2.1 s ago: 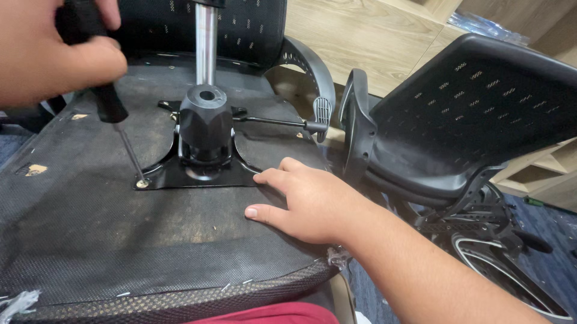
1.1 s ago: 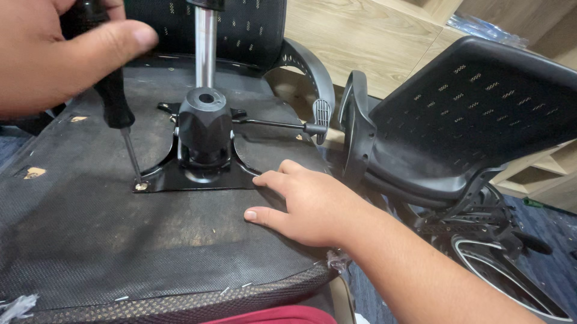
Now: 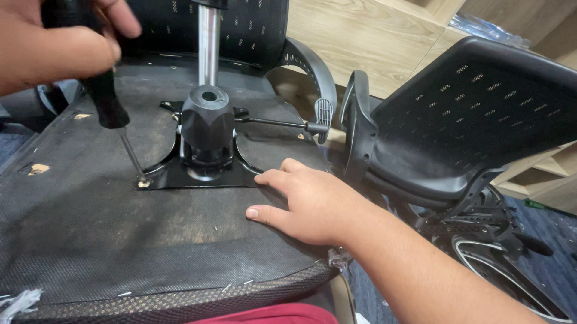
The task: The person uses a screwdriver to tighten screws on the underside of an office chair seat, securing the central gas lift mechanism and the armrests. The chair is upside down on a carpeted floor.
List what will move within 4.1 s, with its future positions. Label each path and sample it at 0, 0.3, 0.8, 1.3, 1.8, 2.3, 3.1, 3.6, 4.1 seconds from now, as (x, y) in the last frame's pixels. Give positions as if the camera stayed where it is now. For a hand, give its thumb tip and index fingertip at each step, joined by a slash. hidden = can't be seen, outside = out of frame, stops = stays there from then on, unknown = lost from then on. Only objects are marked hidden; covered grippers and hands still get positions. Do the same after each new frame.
black-handled screwdriver: (107, 104) (110, 103) (115, 97) (127, 102) (127, 109) (120, 101) (145, 103) (241, 171) (326, 101)
left hand: (114, 56)/(126, 35) (132, 41)/(115, 46) (127, 44)/(112, 28) (149, 56)/(133, 37) (163, 69)/(123, 43) (140, 43)/(126, 43) (175, 105)/(149, 75) (211, 203)/(247, 133) (185, 152)/(152, 117)
right hand: (252, 216)/(257, 181) (252, 215)/(257, 180) (251, 214)/(259, 180) (250, 215)/(258, 181) (249, 216)/(258, 181) (252, 215)/(260, 181) (252, 215)/(259, 180) (226, 218)/(248, 106) (386, 84)/(376, 85)

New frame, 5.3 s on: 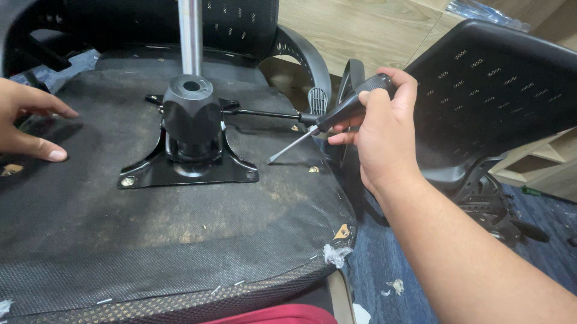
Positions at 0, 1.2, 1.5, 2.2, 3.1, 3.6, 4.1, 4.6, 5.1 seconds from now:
black-handled screwdriver: (335, 117) (328, 118) (324, 119) (320, 120) (321, 121) (313, 98) (46, 48) (4, 70) outside
brass-colored screw: hidden hidden hidden (17, 120) (16, 166) (21, 170) (27, 169) (27, 169) (34, 168)
left hand: (64, 155)/(70, 115) (159, 116)/(150, 110) (153, 115)/(147, 113) (15, 129)/(8, 113) (13, 172)/(16, 154) (12, 177)/(19, 163) (20, 181)/(25, 176) (26, 183)/(18, 174) (31, 181)/(20, 177)
right hand: (368, 95)/(377, 71) (339, 99)/(368, 64) (338, 98)/(367, 64) (334, 100)/(362, 68) (336, 102)/(362, 70) (342, 74)/(377, 35) (55, 21)/outside outside outside

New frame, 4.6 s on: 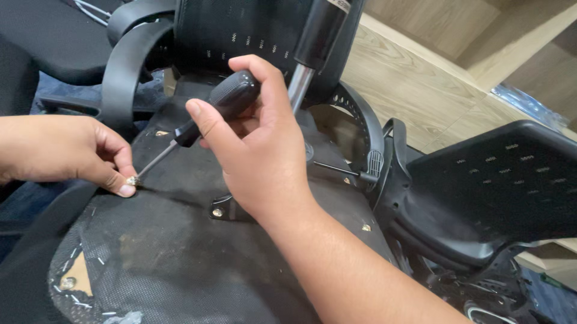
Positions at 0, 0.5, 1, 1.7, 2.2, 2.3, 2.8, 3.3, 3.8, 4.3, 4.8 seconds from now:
black-handled screwdriver: (192, 129) (179, 126) (155, 102) (151, 97) (145, 100) (139, 101) (138, 102) (141, 103) (143, 98) (125, 101) (130, 105)
brass-colored screw: (133, 181) (140, 182) stops
left hand: (130, 193)/(124, 183) (136, 193)/(127, 187) (136, 190)/(128, 187) (146, 191)/(140, 189) (145, 196)/(146, 191) (146, 196)/(148, 192) (149, 193)/(151, 190) (152, 196)/(153, 192) (146, 193)/(151, 190) stops
right hand: (191, 108)/(229, 64) (176, 108)/(209, 51) (144, 59)/(147, 7) (148, 44)/outside (150, 43)/outside (137, 53)/(128, 7) (109, 38)/(119, 17) (119, 37)/(126, 11) (139, 41)/(133, 5) (113, 34)/outside (104, 44)/(107, 8)

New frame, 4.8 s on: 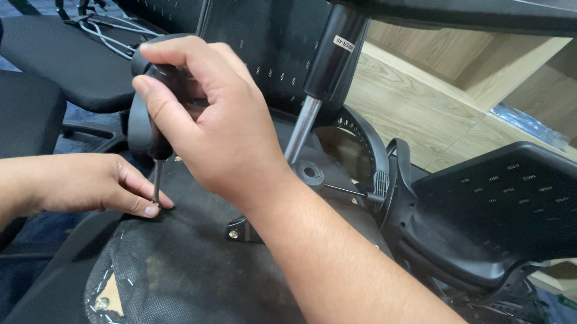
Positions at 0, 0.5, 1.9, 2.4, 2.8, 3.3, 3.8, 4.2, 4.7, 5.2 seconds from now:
black-handled screwdriver: (160, 140) (161, 144) (160, 130) (158, 129) (158, 138) (149, 134) (157, 131) (151, 130) (153, 128) (166, 135)
right hand: (142, 90)/(146, 60) (147, 96)/(154, 62) (153, 109)/(151, 54) (155, 112)/(155, 52) (129, 112)/(137, 59) (127, 103)/(136, 59) (137, 82)/(139, 46) (134, 84)/(138, 53) (129, 82)/(142, 56) (132, 85)/(148, 54)

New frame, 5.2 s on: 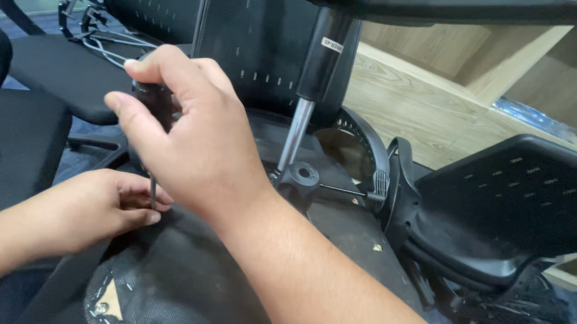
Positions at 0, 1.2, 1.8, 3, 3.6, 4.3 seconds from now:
right hand: (114, 104)/(128, 73) (128, 105)/(135, 75) (125, 108)/(134, 77) (135, 108)/(134, 77) (127, 110)/(134, 80) (116, 111)/(128, 78)

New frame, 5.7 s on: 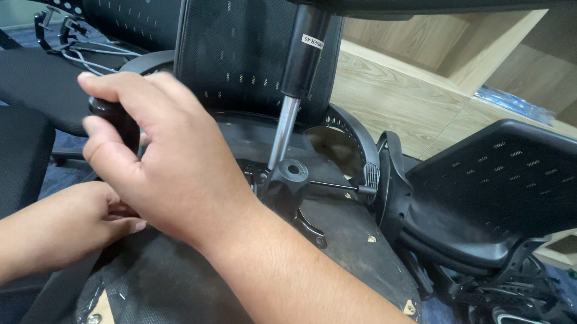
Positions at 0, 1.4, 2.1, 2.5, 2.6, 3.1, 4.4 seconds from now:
black-handled screwdriver: (124, 148) (132, 144) (121, 132) (124, 129) (128, 131) (125, 127) (136, 130)
right hand: (94, 134)/(92, 94) (105, 127)/(102, 96) (95, 130)/(96, 100) (94, 124)/(102, 101) (92, 119)/(98, 100) (90, 116)/(95, 91) (89, 101)/(100, 94)

